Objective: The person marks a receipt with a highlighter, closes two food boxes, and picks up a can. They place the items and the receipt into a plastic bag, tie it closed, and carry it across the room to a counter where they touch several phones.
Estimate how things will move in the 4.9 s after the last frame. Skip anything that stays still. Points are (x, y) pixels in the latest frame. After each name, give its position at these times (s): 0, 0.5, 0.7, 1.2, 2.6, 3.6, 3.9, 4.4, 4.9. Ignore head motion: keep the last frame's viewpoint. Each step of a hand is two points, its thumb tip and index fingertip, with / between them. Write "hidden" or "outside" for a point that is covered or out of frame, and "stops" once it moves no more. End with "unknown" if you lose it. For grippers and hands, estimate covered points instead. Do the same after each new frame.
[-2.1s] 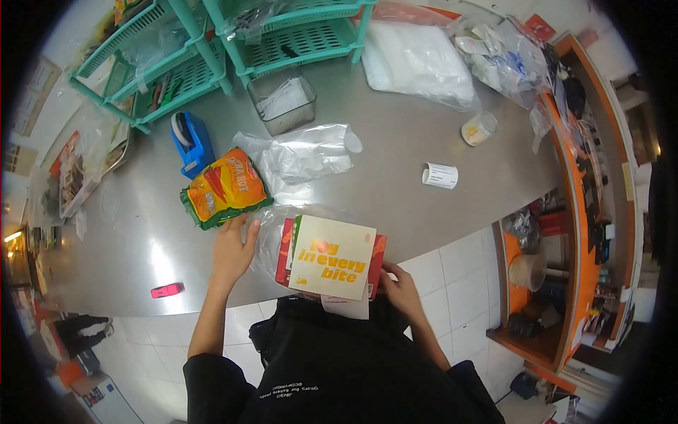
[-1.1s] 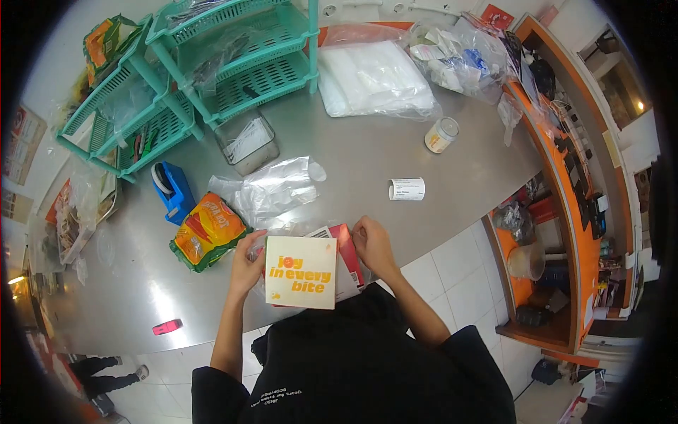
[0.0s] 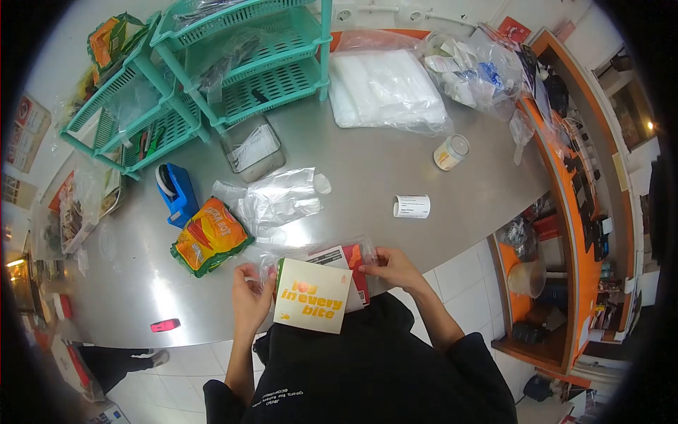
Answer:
clear plastic carrier bag: (312, 260) (314, 257) (316, 268) (335, 283) (336, 250) (292, 258) (301, 257) (299, 240) (287, 241)
small drink can: (450, 152) (450, 152) (450, 152) (450, 152) (450, 152) (450, 152) (445, 149) (439, 137) (256, 261)
left hand: (269, 275)/(260, 271) (284, 278)/(273, 278) (274, 307)/(263, 305) (273, 333)/(267, 316) (222, 288)/(194, 220) (286, 307)/(257, 270) (294, 283)/(273, 259) (271, 294)/(262, 262) (202, 277)/(196, 241)
right hand: (360, 270)/(366, 262) (351, 253)/(354, 238) (364, 284)/(371, 259) (397, 269)/(406, 259) (452, 214)/(460, 196) (448, 140)/(466, 112) (442, 156)/(449, 131) (439, 148)/(445, 116) (277, 284)/(243, 249)

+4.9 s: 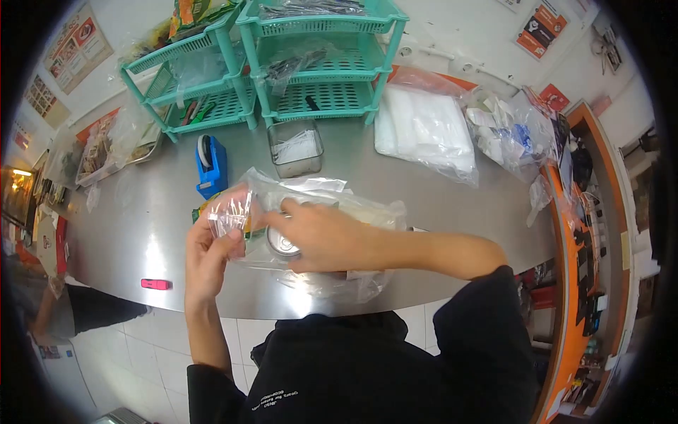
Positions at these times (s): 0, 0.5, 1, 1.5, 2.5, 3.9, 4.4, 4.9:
cream burger box with 'joy in every bite' print: (366, 217) (366, 217) (366, 217) (366, 217) (366, 217) (322, 236) (315, 244) (319, 245)
clear plastic carrier bag: (312, 233) (313, 236) (306, 255) (307, 266) (307, 266) (318, 246) (315, 246) (317, 259)
small drink can: (283, 240) (278, 249) (276, 255) stops
small curled white receipt: (424, 240) (424, 240) (424, 240) (438, 203) (419, 168) stops
left hand: (235, 233)/(239, 202) (235, 220)/(228, 174) (220, 260)/(214, 218) (226, 189)/(232, 191) (160, 254)/(124, 222) (325, 292)/(330, 278) (314, 295)/(314, 293) (320, 317)/(329, 309)
right hand: (295, 266)/(275, 225) (282, 266)/(272, 256) (438, 233)/(450, 219) (442, 207)/(444, 197) (397, 244)/(396, 221) (338, 267)/(309, 214) (335, 278)/(306, 227) (339, 273)/(318, 227)

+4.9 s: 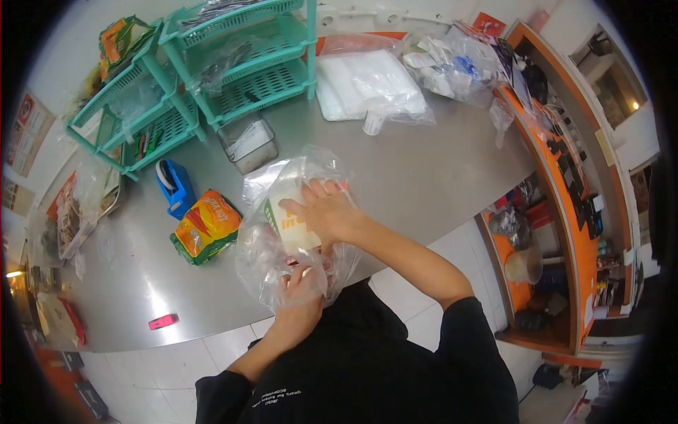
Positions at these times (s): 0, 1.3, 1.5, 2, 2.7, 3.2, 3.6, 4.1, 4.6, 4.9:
clear plastic carrier bag: (297, 233) hidden hidden hidden (321, 232) stops
receipt with red print on the back: hidden (500, 190) (539, 186) (583, 185) (595, 182) (540, 158) (522, 119) (485, 68) (471, 73) (483, 69)
long printed order receipt: hidden (629, 253) (629, 253) (629, 253) (616, 231) (552, 168) (545, 154) (532, 131) (518, 110) (513, 107)
left hand: (321, 290)/(326, 279) (490, 211)/(468, 187) (537, 190)/(522, 168) (580, 186)/(576, 172) (589, 188)/(585, 174) (532, 170)/(519, 152) (516, 134)/(501, 109) (480, 77)/(471, 66) (470, 87)/(461, 77) (486, 89)/(474, 76)
right hand: (324, 242)/(289, 203) (522, 262)/(521, 249) (542, 232)/(541, 220) (600, 248)/(605, 245) (618, 233)/(619, 234) (547, 174)/(543, 151) (543, 163)/(540, 142) (532, 142)/(530, 125) (519, 120)/(515, 107) (513, 116)/(506, 103)

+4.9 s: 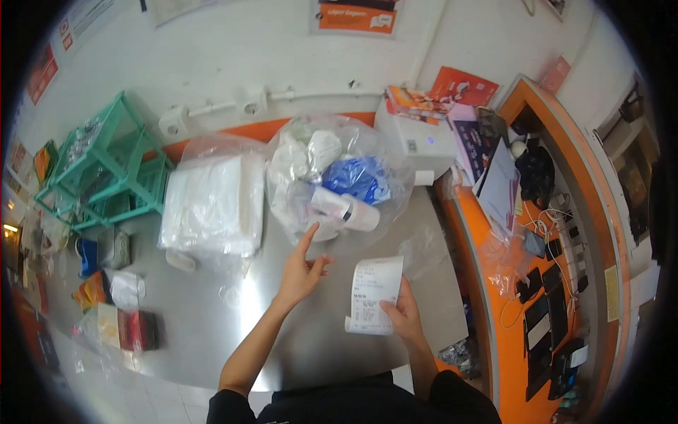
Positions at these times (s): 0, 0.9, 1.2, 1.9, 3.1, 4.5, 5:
clear plastic carrier bag: (106, 337) (106, 337) (106, 337) (80, 314) (123, 311) (117, 316) (117, 325)
long printed order receipt: (375, 296) (138, 370) (49, 322) (121, 317) (132, 338) stops
left hand: (325, 257)/(316, 227) (158, 407)/(153, 395) (91, 358)/(77, 352) (55, 308)/(49, 285) (98, 300)/(106, 307) (111, 324)/(109, 309) (111, 341)/(118, 341)
right hand: (382, 303)/(389, 273) (133, 375)/(121, 346) (66, 344)/(53, 325) (118, 318)/(110, 309) (106, 337)/(108, 328) (95, 321)/(92, 306) (80, 277)/(77, 266)

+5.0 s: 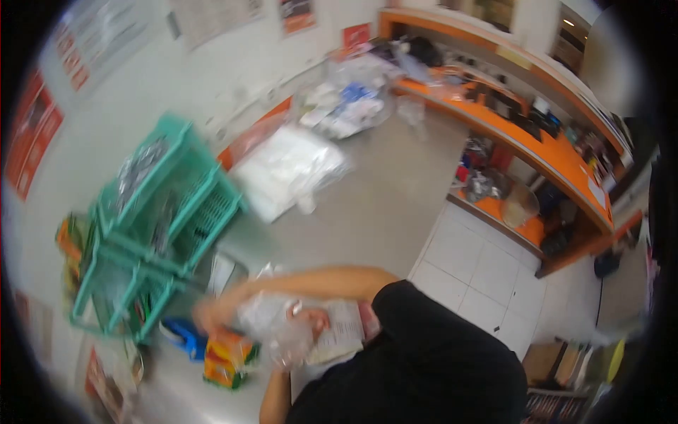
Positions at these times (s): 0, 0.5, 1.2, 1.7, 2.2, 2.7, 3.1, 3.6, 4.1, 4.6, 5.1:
cream burger box with 'joy in every bite' print: (334, 334) (334, 334) (334, 334) (334, 334) (334, 334) (334, 334) (334, 334) (334, 334) (334, 334) (334, 334) (307, 350)
red food box: (366, 320) (366, 320) (366, 320) (366, 320) (366, 320) (366, 320) (366, 320) (366, 320) (366, 320) (333, 321) (299, 321)
clear plastic carrier bag: (297, 329) (276, 288) (295, 371) (299, 365) (299, 355) (288, 379) (292, 366) (278, 353) (275, 352) (276, 360) (284, 356)
long printed order receipt: (339, 331) (339, 331) (339, 331) (339, 331) (339, 331) (339, 331) (339, 331) hidden hidden hidden (301, 340)
left hand: (322, 324)/(325, 319) (298, 278)/(302, 262) (308, 373)/(288, 349) (299, 364)/(283, 343) (293, 361)/(287, 346) (274, 374)/(271, 357) (276, 372)/(277, 364) (276, 374)/(272, 370) (278, 373)/(274, 368) (278, 383)/(274, 377) (268, 390)/(254, 381)
right hand: (215, 315)/(200, 309) (288, 268)/(280, 255) (195, 256)/(191, 253) (200, 263)/(199, 263) (175, 261)/(175, 260) (292, 342)/(288, 345) (316, 352)/(311, 348) (281, 373)/(281, 367) (284, 377)/(281, 370) (280, 375)/(269, 367) (299, 366)/(302, 340)

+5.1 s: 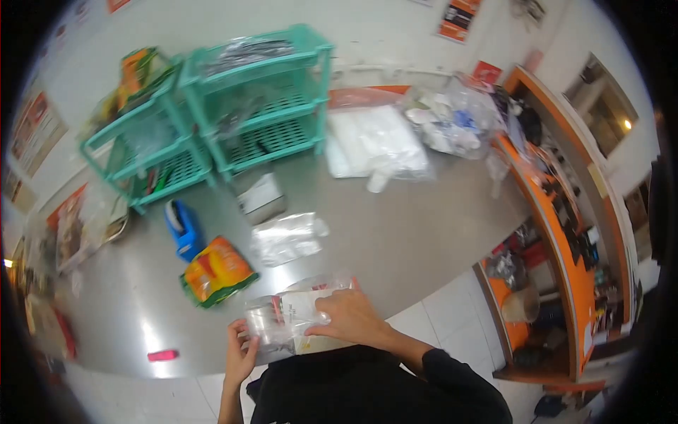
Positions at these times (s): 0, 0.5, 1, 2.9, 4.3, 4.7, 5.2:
cream burger box with 'joy in every bite' print: (316, 320) (496, 224) (510, 187) hidden hidden hidden hidden
red food box: (323, 291) (490, 230) (508, 188) hidden hidden hidden hidden
clear plastic carrier bag: (299, 316) (488, 222) (509, 182) hidden hidden hidden hidden
small drink can: (261, 319) (473, 204) (492, 168) hidden hidden hidden hidden
small curled white receipt: (377, 181) (377, 181) (490, 129) hidden hidden hidden hidden
long printed order receipt: (307, 307) (497, 220) (512, 185) hidden hidden hidden hidden
left hand: (256, 337)/(246, 322) (408, 212)/(394, 191) (493, 130)/(488, 115) (383, 419)/(381, 415) outside outside outside
right hand: (310, 331)/(326, 310) (501, 212)/(505, 216) (504, 198)/(514, 189) (252, 254)/(246, 251) outside outside outside

